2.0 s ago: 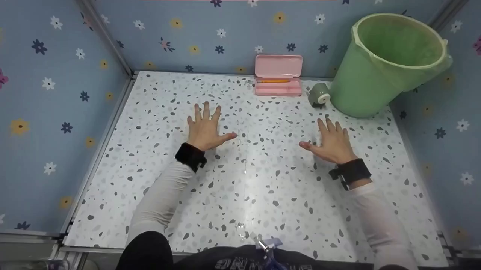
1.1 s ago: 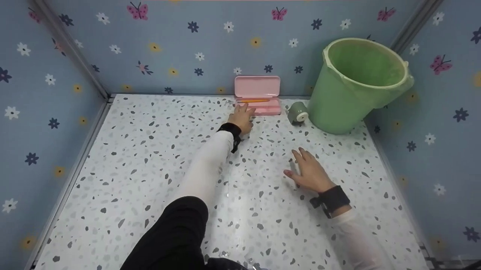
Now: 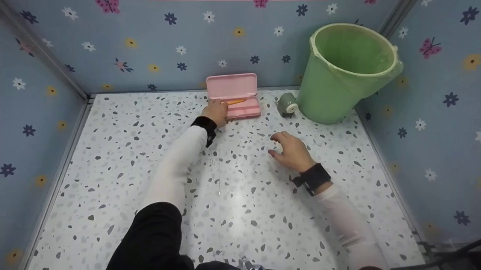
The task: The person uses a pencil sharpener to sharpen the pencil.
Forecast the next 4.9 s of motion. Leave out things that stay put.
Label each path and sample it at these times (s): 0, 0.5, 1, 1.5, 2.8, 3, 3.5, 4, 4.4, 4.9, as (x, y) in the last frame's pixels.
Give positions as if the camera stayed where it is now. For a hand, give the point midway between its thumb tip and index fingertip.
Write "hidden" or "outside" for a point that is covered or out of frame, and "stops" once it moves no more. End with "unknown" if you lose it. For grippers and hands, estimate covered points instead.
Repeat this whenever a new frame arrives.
pink pencil case: (234, 97) (233, 117) (230, 133) (221, 157) (221, 165) stops
orange pencil: (232, 102) (231, 122) (227, 140) (217, 164) (219, 165) (224, 162) (228, 160) (218, 163) stops
left hand: (221, 111) (213, 131) (210, 149) (201, 172) (208, 156) (217, 155) (220, 158) (212, 162) (210, 161) (208, 162)
right hand: (265, 142) (250, 132) (240, 139) (227, 160) (227, 162) (227, 155) (231, 153) (258, 105) (272, 95) (274, 95)

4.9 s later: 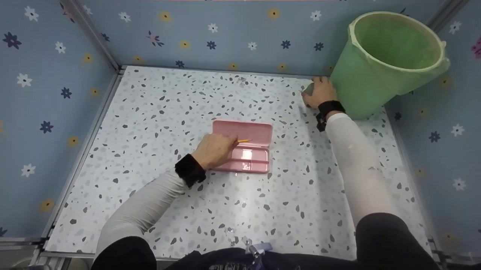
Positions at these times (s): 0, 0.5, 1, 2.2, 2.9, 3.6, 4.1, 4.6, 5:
gray-green crank pencil sharpener: (311, 94) (312, 93) (311, 95) (304, 118) (296, 145) (293, 152) stops
right hand: (302, 83) (303, 83) (304, 85) (294, 110) (287, 138) (276, 151) (288, 156) (284, 151) (288, 151)

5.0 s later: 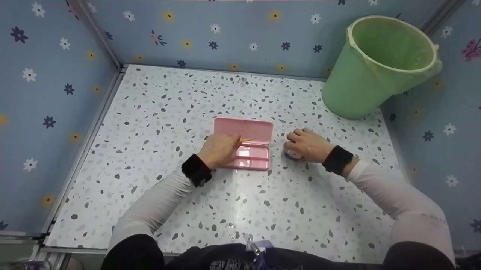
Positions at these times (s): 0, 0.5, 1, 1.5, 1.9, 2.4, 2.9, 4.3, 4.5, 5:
orange pencil: (241, 140) (247, 142) (254, 143) (257, 143) (257, 145) (259, 147) (260, 148) (265, 149) stops
gray-green crank pencil sharpener: (295, 149) (296, 150) (297, 150) (291, 152) (281, 150) stops
left hand: (233, 141) (239, 141) (245, 144) (249, 145) (249, 146) (250, 147) (251, 148) (260, 149) stops
right hand: (288, 149) (287, 149) (287, 149) (282, 150) (273, 149) (270, 151) stops

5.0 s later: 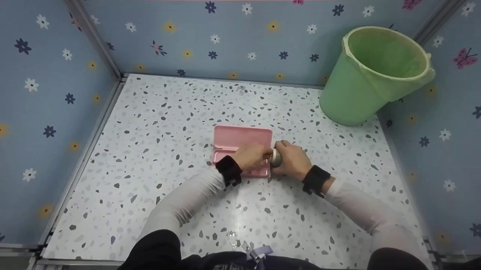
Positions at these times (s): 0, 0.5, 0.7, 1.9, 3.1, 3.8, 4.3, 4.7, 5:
orange pencil: (266, 156) (265, 155) (262, 154) hidden (251, 153) stops
gray-green crank pencil sharpener: (278, 158) (278, 158) (279, 158) (284, 159) stops
left hand: (263, 157) (258, 155) (254, 155) (280, 150) (282, 160) stops
right hand: (267, 158) (268, 159) (267, 158) (290, 159) (298, 155) (294, 147) (294, 156) (294, 161) (292, 165)

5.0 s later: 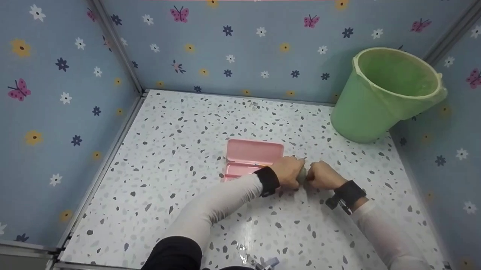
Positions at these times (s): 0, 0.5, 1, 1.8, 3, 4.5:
right hand: (304, 180) (304, 184) (307, 175) (308, 163) (303, 179) (306, 169)

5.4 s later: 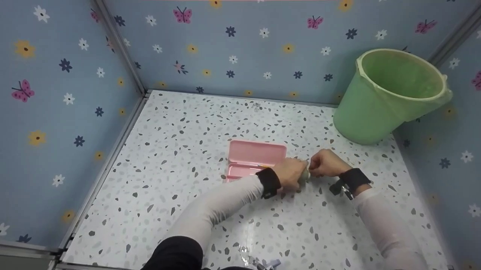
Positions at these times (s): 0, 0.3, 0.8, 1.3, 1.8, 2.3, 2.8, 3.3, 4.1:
right hand: (305, 169) (305, 173) (306, 185) (308, 182) (310, 171) (309, 166) (306, 168) (307, 177) (303, 187)

